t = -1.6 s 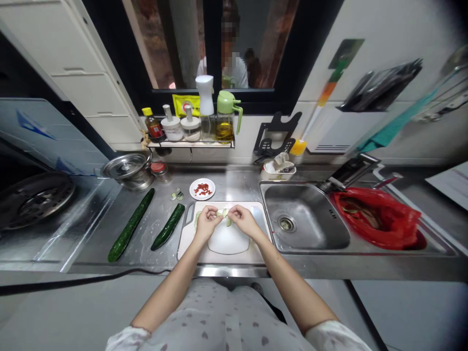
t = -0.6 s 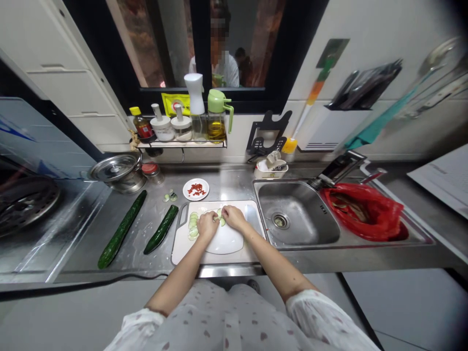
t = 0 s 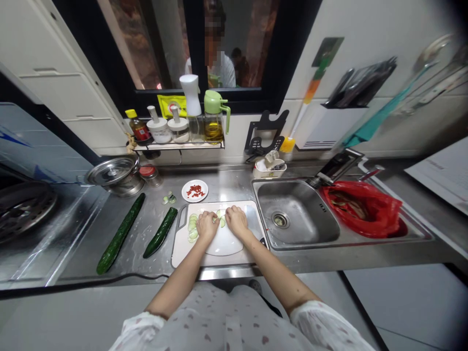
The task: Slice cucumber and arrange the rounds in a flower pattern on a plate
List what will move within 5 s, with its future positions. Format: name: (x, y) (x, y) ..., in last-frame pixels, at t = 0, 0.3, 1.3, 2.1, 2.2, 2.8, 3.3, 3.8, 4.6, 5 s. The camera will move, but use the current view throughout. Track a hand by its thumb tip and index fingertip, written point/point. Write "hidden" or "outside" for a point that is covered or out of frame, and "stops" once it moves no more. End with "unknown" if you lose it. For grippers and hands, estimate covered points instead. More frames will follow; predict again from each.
thin cucumber slice: hidden hidden hidden hidden (190, 235) (190, 235) (186, 242) (208, 234) (218, 239) (220, 240)
left hand: (217, 218)/(216, 218) (218, 217)/(216, 219) (218, 217)/(216, 218) (208, 235)/(207, 234) (201, 238)/(200, 237) (190, 241)/(187, 238) (191, 238)/(190, 236) (209, 235)/(206, 227) (218, 228)/(218, 226) (222, 235)/(218, 224)
right hand: (226, 214)/(226, 214) (227, 217)/(227, 216) (225, 220)/(224, 219) (231, 233)/(228, 230) (233, 235)/(230, 233) (235, 239)/(232, 236) (236, 239)/(232, 236) (215, 233)/(211, 228) (223, 232)/(221, 233) (226, 235)/(223, 236)

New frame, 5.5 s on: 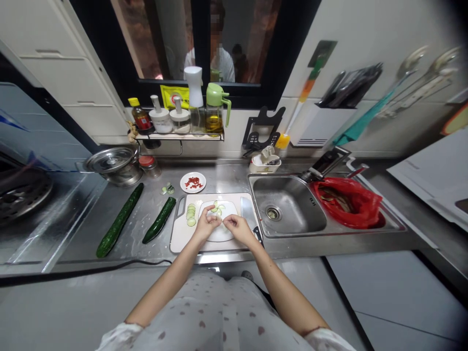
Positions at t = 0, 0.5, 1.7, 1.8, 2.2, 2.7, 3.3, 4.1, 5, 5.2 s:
thin cucumber slice: (221, 221) (226, 222) (230, 219) stops
left hand: (222, 219)/(215, 206) (226, 220)/(221, 208) (230, 218)/(228, 217) (229, 218)/(229, 216) (229, 216)/(229, 214) (229, 216)/(229, 214) (230, 216)/(229, 214) (189, 223)/(188, 222) (191, 219)/(189, 218) (195, 214)/(192, 212)
right hand: (225, 222)/(223, 223) (230, 223)/(228, 225) (235, 225)/(232, 224) (235, 225)/(232, 223) (234, 224)/(231, 221) (234, 223)/(231, 221) (234, 223)/(231, 220) (241, 222)/(237, 220) (238, 222)/(234, 220) (230, 214)/(227, 212)

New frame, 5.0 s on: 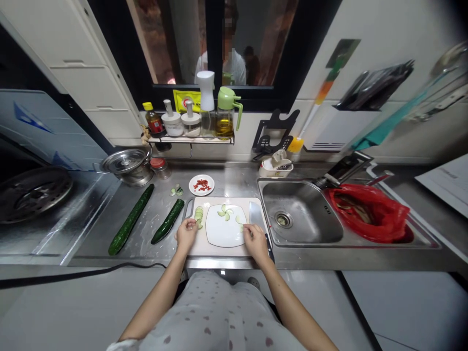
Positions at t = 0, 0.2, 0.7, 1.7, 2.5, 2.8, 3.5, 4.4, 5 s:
thin cucumber slice: (198, 223) (203, 220) (212, 214) (214, 213) (218, 209) (221, 210) (234, 219) (238, 220) (241, 222)
left hand: (199, 223)/(196, 222) (203, 218)/(200, 215) (210, 212)/(208, 209) (211, 206)/(216, 211) (219, 214)/(215, 205) (220, 216)/(215, 210) (231, 224)/(229, 221) (235, 224)/(236, 223) (237, 228)/(241, 224)
right hand: (246, 228)/(242, 226) (238, 220)/(235, 218) (218, 212)/(216, 205) (219, 209)/(216, 211) (221, 214)/(221, 216) (226, 212)/(225, 213) (241, 218)/(238, 219) (242, 218)/(241, 220) (245, 225)/(243, 224)

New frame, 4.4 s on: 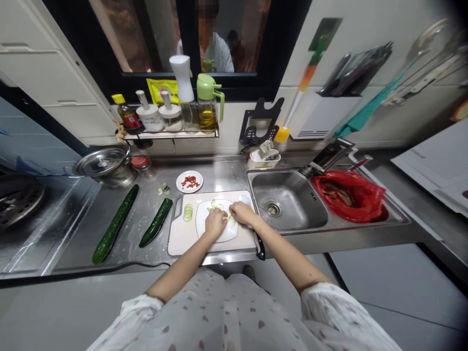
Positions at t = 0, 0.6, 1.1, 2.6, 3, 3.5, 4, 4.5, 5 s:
right hand: (232, 211)/(232, 214) (235, 219)/(234, 218) (234, 223)/(231, 219) (230, 223)/(231, 221) (235, 218)/(234, 216) (238, 216)/(238, 215) (234, 219)/(235, 212) stops

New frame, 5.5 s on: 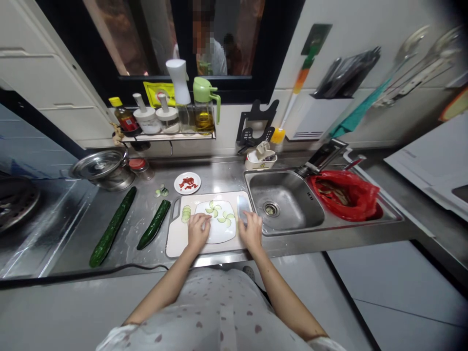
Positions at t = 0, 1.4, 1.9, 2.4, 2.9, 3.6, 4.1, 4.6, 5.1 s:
thin cucumber slice: (185, 217) (185, 217) (185, 218) (209, 224) (210, 228) (209, 215) (210, 217) (212, 224) (213, 229)
left hand: (207, 220)/(212, 218) (186, 219)/(182, 219) (187, 217)/(186, 217) (209, 225)/(210, 223) (208, 224)/(207, 224) (208, 218)/(206, 210) (210, 216)/(207, 208) (212, 223)/(211, 216) (210, 230)/(213, 222)
right hand: (242, 219)/(242, 212) (241, 226)/(241, 221) (239, 225)/(238, 222) (211, 226)/(209, 226) (214, 225)/(211, 227) (213, 221)/(211, 224) (213, 219)/(212, 222) (216, 225)/(215, 229) (218, 232)/(217, 235)

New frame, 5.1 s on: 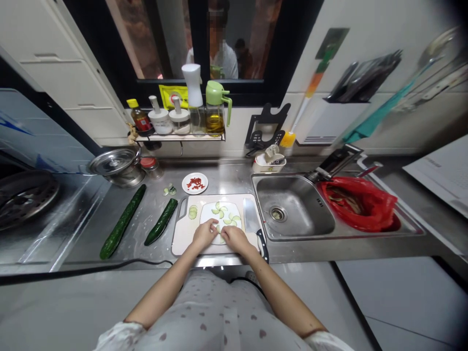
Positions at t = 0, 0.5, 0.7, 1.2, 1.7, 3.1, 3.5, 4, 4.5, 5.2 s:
thin cucumber slice: (192, 214) (192, 214) (192, 214) (192, 214) (192, 214) (192, 214) (192, 214) (191, 214) (194, 212) (206, 214)
left hand: (215, 231)/(218, 223) (215, 231)/(217, 226) (215, 231)/(217, 226) (215, 231)/(216, 226) (215, 231)/(217, 226) (199, 221)/(198, 217) (193, 215)/(188, 213) (193, 215)/(189, 213) (193, 212)/(192, 209) (206, 211)/(202, 203)
right hand: (223, 233)/(222, 236) (222, 234)/(221, 234) (223, 236)/(221, 236) (222, 236)/(222, 238) (222, 236)/(221, 237) (230, 229)/(226, 228) (237, 234)/(233, 232) (237, 235)/(233, 233) (235, 229)/(231, 227) (211, 207)/(212, 211)

